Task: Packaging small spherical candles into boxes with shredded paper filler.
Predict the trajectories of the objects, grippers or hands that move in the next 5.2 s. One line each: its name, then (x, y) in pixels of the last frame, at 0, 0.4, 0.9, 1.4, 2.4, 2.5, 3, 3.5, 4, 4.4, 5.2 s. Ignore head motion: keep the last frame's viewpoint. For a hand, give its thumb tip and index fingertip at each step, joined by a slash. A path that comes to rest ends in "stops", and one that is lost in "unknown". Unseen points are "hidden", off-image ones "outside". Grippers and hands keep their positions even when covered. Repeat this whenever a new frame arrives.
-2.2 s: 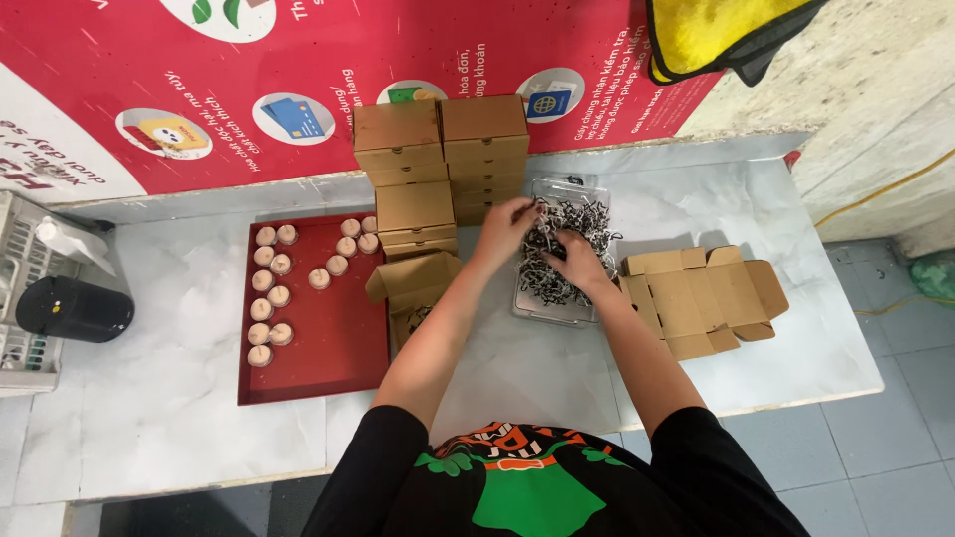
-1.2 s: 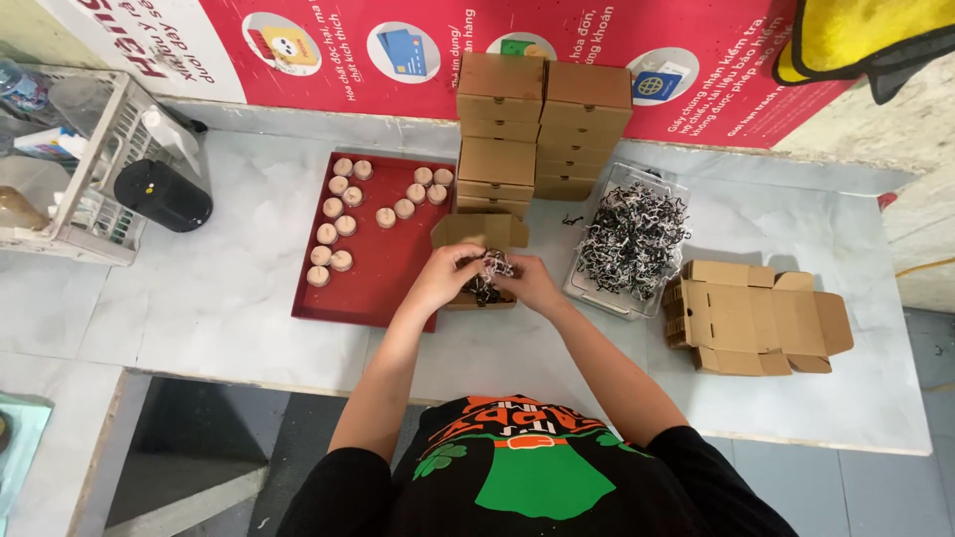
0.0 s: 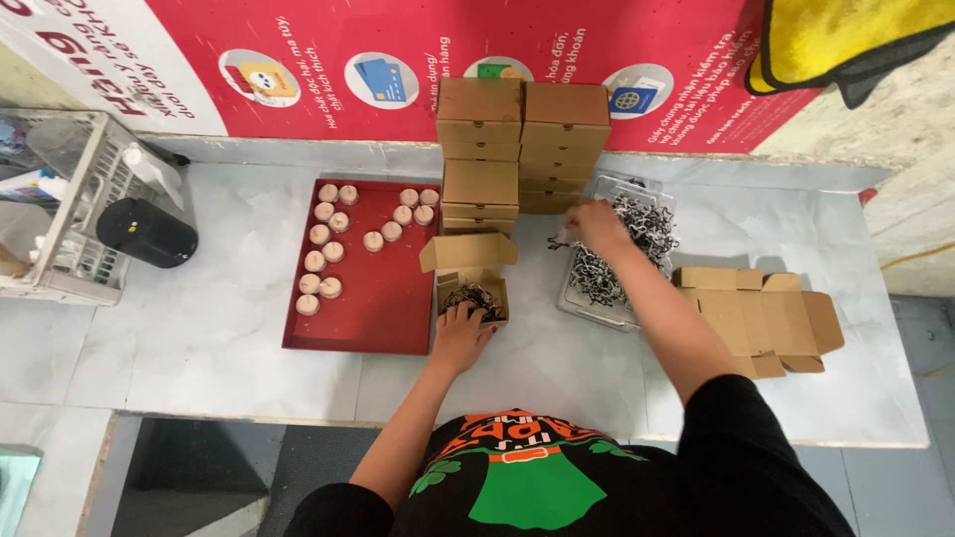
small brown cardboard box: (472, 294) (472, 294) (472, 297) (476, 303) (478, 280) (478, 281) (478, 272) stops
large pile of shredded paper: (627, 248) (631, 248) (633, 243) (633, 243) (633, 243) (633, 243) (633, 219) stops
stray black paper strand: (555, 243) (555, 243) (536, 265) (517, 286) hidden hidden hidden hidden hidden hidden hidden
small clear plastic bag: hidden hidden hidden hidden hidden hidden hidden (609, 278) (634, 265) (569, 267) (451, 286)
left hand: (491, 330)/(482, 310) (492, 328)/(483, 309) (482, 323)/(479, 307) (472, 331)/(473, 314) (493, 313)/(497, 300) (498, 312)/(489, 288) (509, 291)/(459, 258) (510, 289)/(456, 259) (510, 288)/(454, 259) (483, 270)/(495, 266) (450, 287)/(454, 281)
right hand: (572, 233)/(571, 233) (617, 254)/(609, 238) (550, 245)/(547, 241) (510, 294)/(505, 288) (533, 264)/(539, 243) (576, 260)/(584, 252) (600, 283)/(608, 239) (610, 284)/(615, 267) (642, 259)/(637, 254) (566, 273)/(571, 266) (492, 290)/(469, 275)

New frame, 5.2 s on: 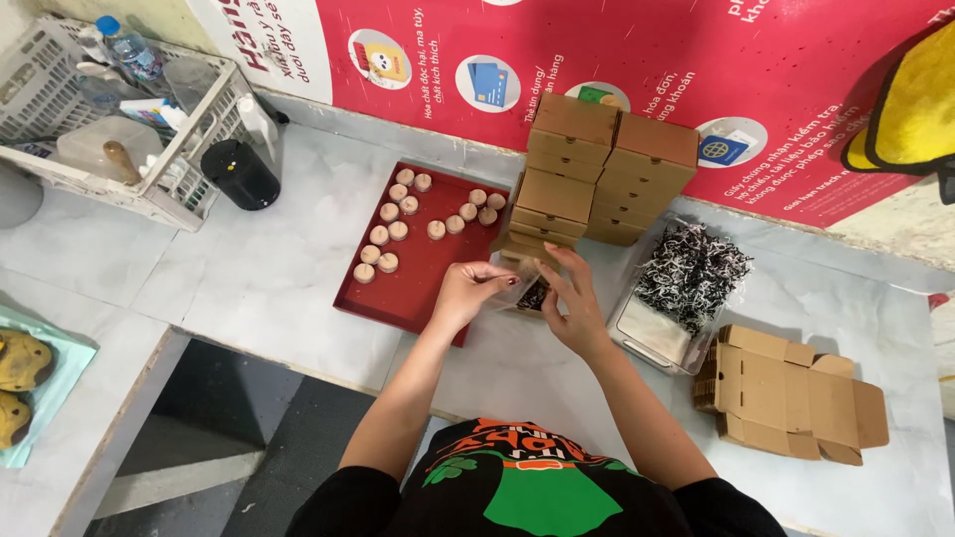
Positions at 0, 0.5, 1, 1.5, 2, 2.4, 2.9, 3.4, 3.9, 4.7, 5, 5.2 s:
small clear plastic bag: (512, 279) (486, 291) (450, 292) (427, 271) (437, 260) (505, 272) (528, 282) (544, 276) (526, 283) (526, 296) (541, 289) (545, 289)
small round pale pink candle: (436, 228) (436, 228) (436, 228) (432, 224) (459, 224) (502, 253) (521, 266) (538, 278) (522, 286) (519, 299) (536, 291) (541, 291)
left hand: (509, 281)/(513, 276) (492, 294)/(491, 271) (441, 277)/(435, 271) (417, 276)/(408, 272) (427, 276)/(426, 271) (491, 291)/(498, 287) (516, 294)/(522, 286) (522, 272)/(520, 265) (500, 283)/(494, 270) (499, 298)/(492, 276) (525, 332)/(496, 254) (531, 329)/(507, 251)
right hand: (551, 292)/(534, 271) (501, 304)/(508, 295) (460, 277)/(452, 253) (432, 239)/(434, 209) (459, 236)/(462, 213) (522, 263)/(519, 235) (536, 281)/(513, 255) (576, 297)/(569, 294) (552, 287)/(556, 290) (559, 312)/(572, 284) (579, 289)/(588, 260) (605, 274)/(589, 259)

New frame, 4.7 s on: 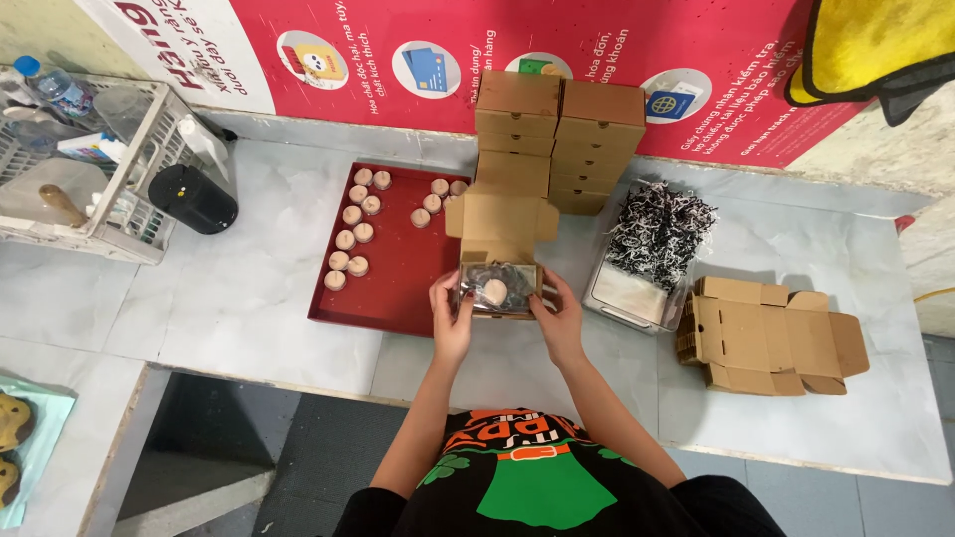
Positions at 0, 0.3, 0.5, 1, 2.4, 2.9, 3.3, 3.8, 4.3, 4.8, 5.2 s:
small brown cardboard box: (498, 288) (509, 281) (513, 278) (520, 287) (508, 254) (508, 170) stops
small round pale pink candle: (494, 291) (506, 283) (510, 282) (515, 288) hidden hidden hidden hidden hidden hidden hidden
flat cardboard box blank: (776, 339) (776, 339) (776, 339) (776, 339) (776, 339) (776, 339) (776, 339) (776, 339) (779, 343) (823, 339) (666, 245)
left hand: (472, 294)/(461, 273) (498, 326)/(455, 253) (504, 323)/(466, 248) (502, 317)/(461, 251) (475, 268)/(457, 233) (486, 181)/(468, 150) (484, 138)/(459, 101) (498, 146)/(474, 102) (680, 345)/(694, 329) (697, 359)/(703, 339) (615, 288)/(639, 291)
right hand: (533, 298)/(542, 268) (546, 275)/(551, 244) (569, 256)/(552, 243) (575, 260)/(583, 242) (524, 292)/(528, 257) (524, 199)/(533, 166) (580, 151)/(643, 127) (643, 179)/(681, 148) (690, 340)/(700, 338) (776, 330)/(771, 336) (648, 338)/(659, 338)

